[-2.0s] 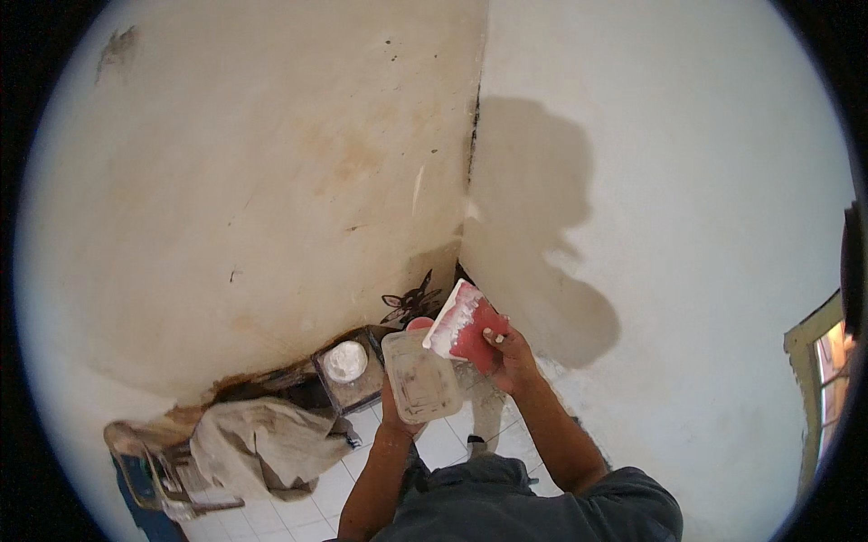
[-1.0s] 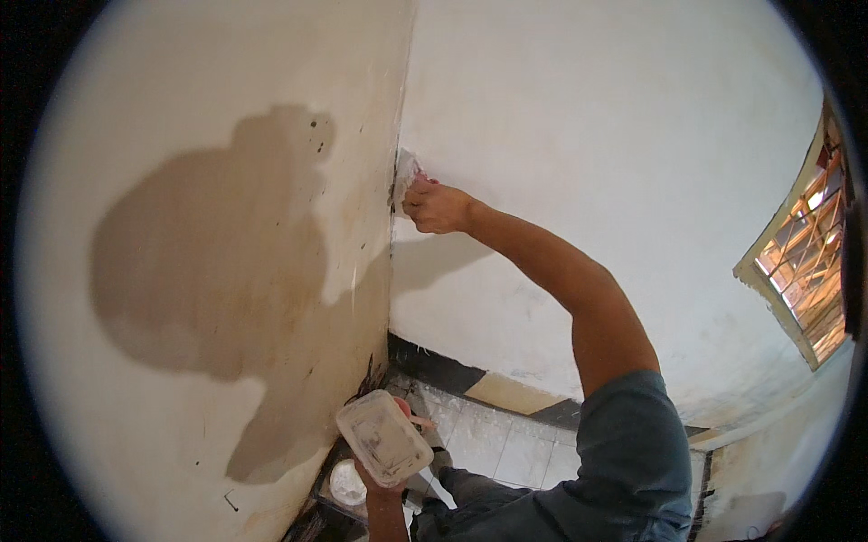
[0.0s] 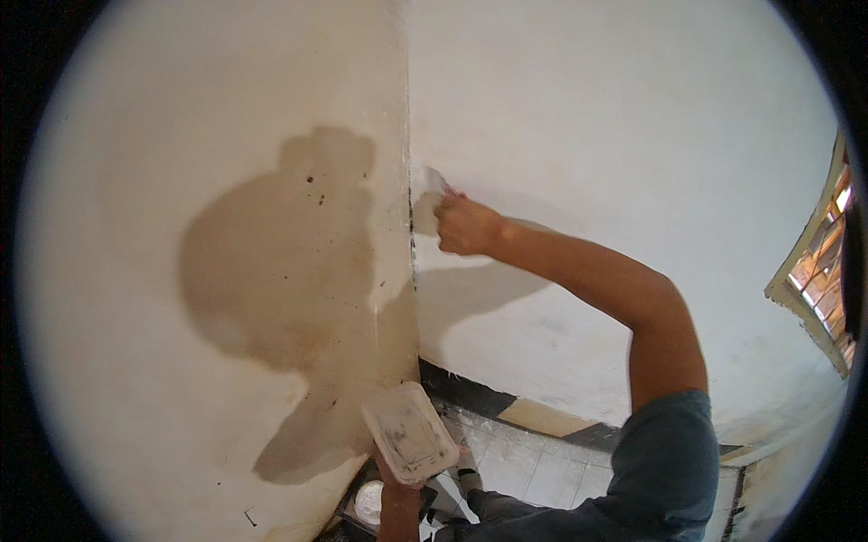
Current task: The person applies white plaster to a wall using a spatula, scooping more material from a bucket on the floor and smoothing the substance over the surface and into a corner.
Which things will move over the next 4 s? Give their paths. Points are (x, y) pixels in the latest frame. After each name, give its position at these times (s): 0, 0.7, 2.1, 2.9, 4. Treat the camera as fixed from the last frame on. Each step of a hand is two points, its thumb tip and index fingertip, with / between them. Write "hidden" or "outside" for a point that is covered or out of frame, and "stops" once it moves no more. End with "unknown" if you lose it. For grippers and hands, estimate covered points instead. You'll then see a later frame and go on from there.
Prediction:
clear rectangular plastic container: (410, 432) (385, 480) (476, 498) (474, 516) (436, 520)
red plastic spatula: (439, 186) (457, 303) (432, 452) stops
left hand: (372, 429)/(399, 407) (349, 482)/(381, 448) (466, 516)/(459, 501) (460, 533)/(457, 516) (421, 534)/(421, 518)
right hand: (453, 240)/(459, 235) (463, 345)/(455, 339) (430, 445)/(431, 445) stops

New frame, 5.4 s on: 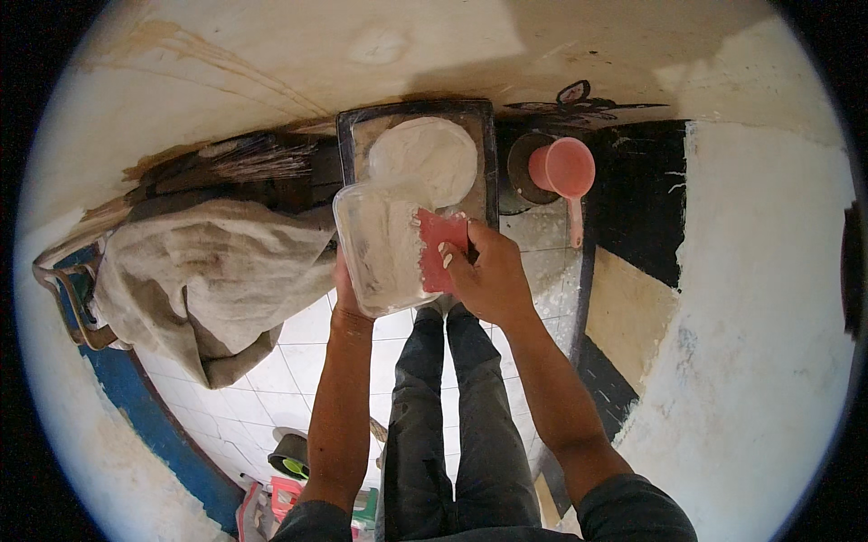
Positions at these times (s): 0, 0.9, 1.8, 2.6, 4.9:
clear rectangular plastic container: (389, 248) (416, 252) (497, 192) (544, 183) (549, 193)
red plastic spatula: (437, 249) (472, 245) (534, 169) (576, 157) (577, 164)
pink water dipper with handle: (567, 171) (565, 169) (574, 206) (611, 240) (620, 244)
left hand: (338, 238)/(379, 217) (372, 238)/(403, 221) (475, 204)/(482, 180) (542, 201)/(535, 181) (545, 215)/(541, 196)
right hand: (450, 245)/(464, 243) (551, 218)/(561, 211) (561, 254)/(562, 257) (585, 288)/(586, 293) (590, 291)/(590, 300)

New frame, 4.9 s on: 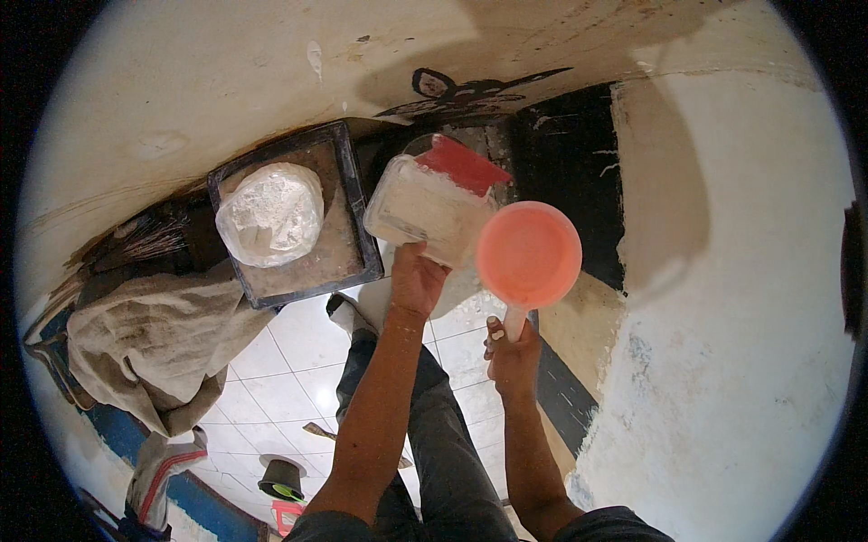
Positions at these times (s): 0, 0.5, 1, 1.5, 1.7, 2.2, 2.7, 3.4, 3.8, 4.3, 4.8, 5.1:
clear rectangular plastic container: (429, 211) (370, 227) (371, 212) (392, 204) (398, 205) (393, 207) (378, 214) (384, 222) (389, 225) (411, 229) (474, 273) (514, 381)
red plastic spatula: (461, 168) (387, 177) (392, 159) (415, 154) (423, 155) (414, 157) (399, 165) (413, 174) (421, 178) (434, 221) (517, 327) (594, 477)
pink water dipper with handle: (529, 256) (465, 186) (487, 198) (498, 244) (498, 246) (505, 235) (457, 168) stops
left hand: (422, 240)/(424, 214) (357, 261)/(362, 227) (363, 245)/(365, 214) (385, 235)/(386, 208) (391, 236)/(395, 209) (384, 238)/(387, 210) (366, 246)/(372, 215) (366, 251)/(373, 221) (372, 254)/(377, 223) (407, 262)/(408, 226) (454, 326)/(462, 273) (484, 422)/(503, 370)
right hand: (491, 320)/(495, 329) (457, 247)/(458, 250) (471, 266)/(470, 266) (474, 322)/(473, 322) (474, 326)/(473, 324) (485, 310)/(480, 310) (447, 225)/(447, 229) (454, 242)/(469, 225) (503, 228)/(503, 214) (449, 244)/(456, 236) (531, 357)/(536, 339) (576, 504)/(582, 490)

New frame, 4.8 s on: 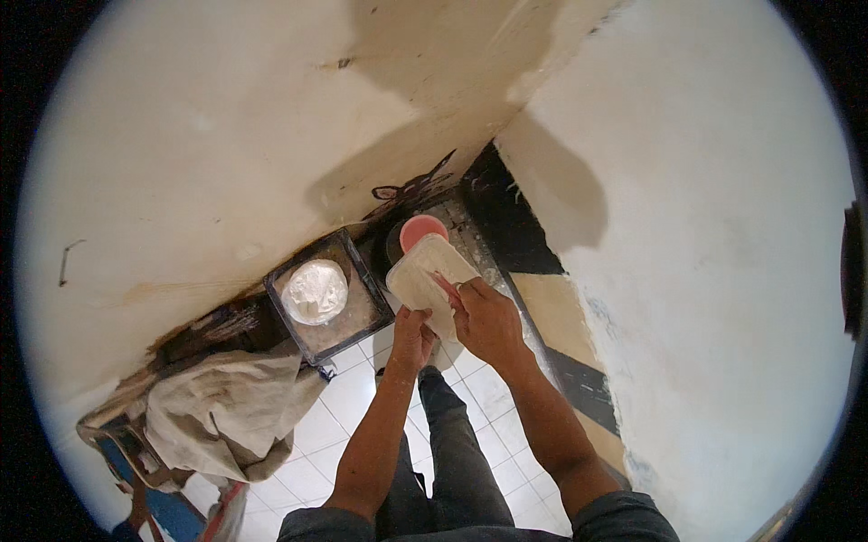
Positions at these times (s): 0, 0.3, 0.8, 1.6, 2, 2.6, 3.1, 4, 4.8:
clear rectangular plastic container: (433, 282) (459, 319) (539, 414) (641, 465) (659, 463) (665, 448) (661, 446) (660, 455) (663, 460)
red plastic spatula: (446, 289) (494, 333) (609, 443) (690, 476) (690, 469) (700, 463) (699, 461) (693, 468) (691, 472)
left hand: (429, 310)/(429, 286) (450, 345)/(456, 319) (520, 431)/(528, 408) (636, 481)/(635, 455) (650, 478)/(654, 459) (658, 461)/(659, 443) (657, 458)/(657, 438) (661, 455)/(659, 436) (665, 456)/(661, 445)
right hand: (458, 300)/(461, 293) (498, 357)/(503, 353) (601, 466)/(600, 463) (680, 494)/(680, 486) (680, 486)/(680, 483) (691, 481)/(688, 480) (689, 480)/(687, 479) (697, 476)/(684, 475) (698, 477)/(684, 478)

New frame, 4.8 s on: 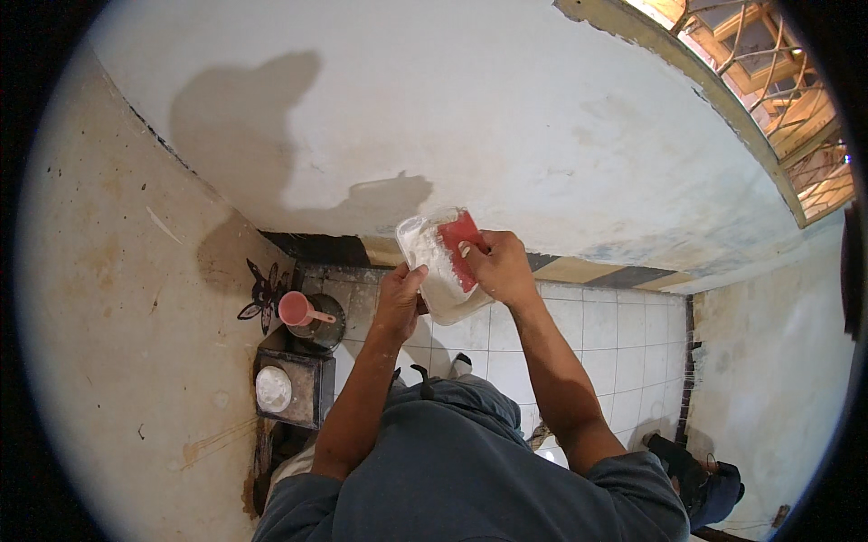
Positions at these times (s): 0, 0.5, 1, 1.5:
red plastic spatula: (456, 249) (463, 241) (426, 241) (433, 234)
right hand: (468, 245)/(470, 256) (472, 237)/(476, 244) (436, 255)/(449, 261) (440, 252)/(452, 257)

